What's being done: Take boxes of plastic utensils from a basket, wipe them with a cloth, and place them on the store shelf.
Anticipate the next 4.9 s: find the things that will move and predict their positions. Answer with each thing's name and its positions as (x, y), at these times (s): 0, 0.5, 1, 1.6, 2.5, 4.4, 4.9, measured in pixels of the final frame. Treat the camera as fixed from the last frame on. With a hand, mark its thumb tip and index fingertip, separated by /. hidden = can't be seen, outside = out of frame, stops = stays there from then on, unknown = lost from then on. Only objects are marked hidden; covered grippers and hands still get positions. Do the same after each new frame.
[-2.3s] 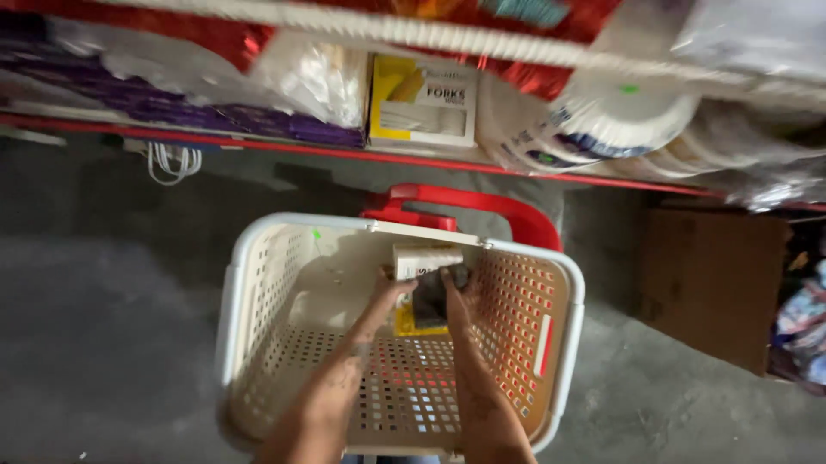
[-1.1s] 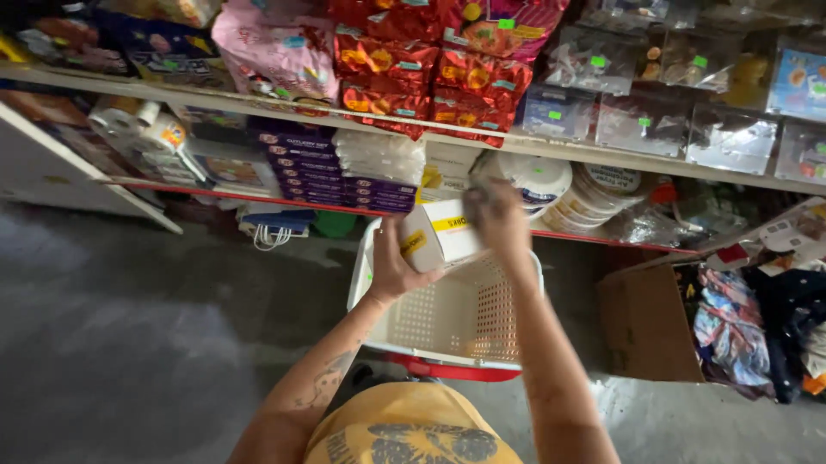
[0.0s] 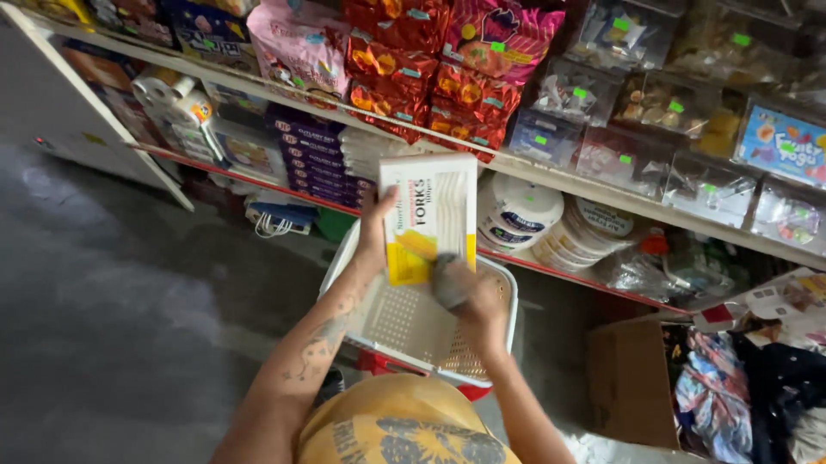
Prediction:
white and yellow box of forks: (430, 217) (415, 218) (430, 198) (465, 231) (439, 204) (434, 206) (453, 234)
gray cloth: (449, 280) (475, 283) (499, 265) (508, 250) (488, 222) (478, 249) (512, 231)
left hand: (398, 185)/(391, 184) (373, 185)/(388, 187) (374, 183)/(394, 180) (433, 220)/(416, 200) (404, 207)/(425, 212) (411, 196)/(371, 194) (425, 218)/(416, 190)
right hand: (468, 282)/(456, 270) (479, 252)/(481, 229) (510, 215)/(493, 199) (515, 214)/(534, 201) (477, 217)/(497, 204) (478, 227)/(510, 227) (511, 222)/(534, 196)

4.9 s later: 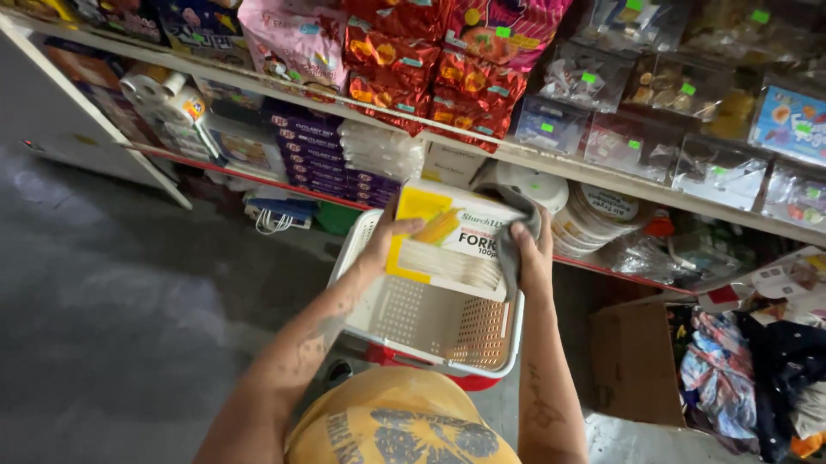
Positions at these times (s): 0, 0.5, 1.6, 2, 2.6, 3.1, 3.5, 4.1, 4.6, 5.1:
white and yellow box of forks: (454, 240) (453, 200) (435, 238) (425, 239) (413, 236) (411, 209) (425, 208) (434, 226) (469, 215) (452, 197)
gray cloth: (515, 235) (402, 217) (439, 223) (450, 206) (453, 221) (454, 220) (445, 230) (451, 261) (486, 276) (478, 238)
left hand: (425, 225)/(415, 196) (376, 220)/(405, 218) (419, 235)/(389, 207) (430, 271)/(403, 208) (405, 243)/(366, 202) (365, 206)/(389, 210) (378, 208)/(401, 214) (389, 224)/(408, 233) (447, 198)/(434, 211) (427, 196)/(417, 211)
right hand: (513, 225)/(535, 197) (395, 265)/(408, 262) (425, 207)/(448, 175) (438, 193)/(445, 187) (422, 203)/(422, 185) (432, 224)/(441, 205) (461, 231)/(463, 210) (478, 249)/(484, 234) (495, 230)/(495, 237) (480, 190)/(481, 203)

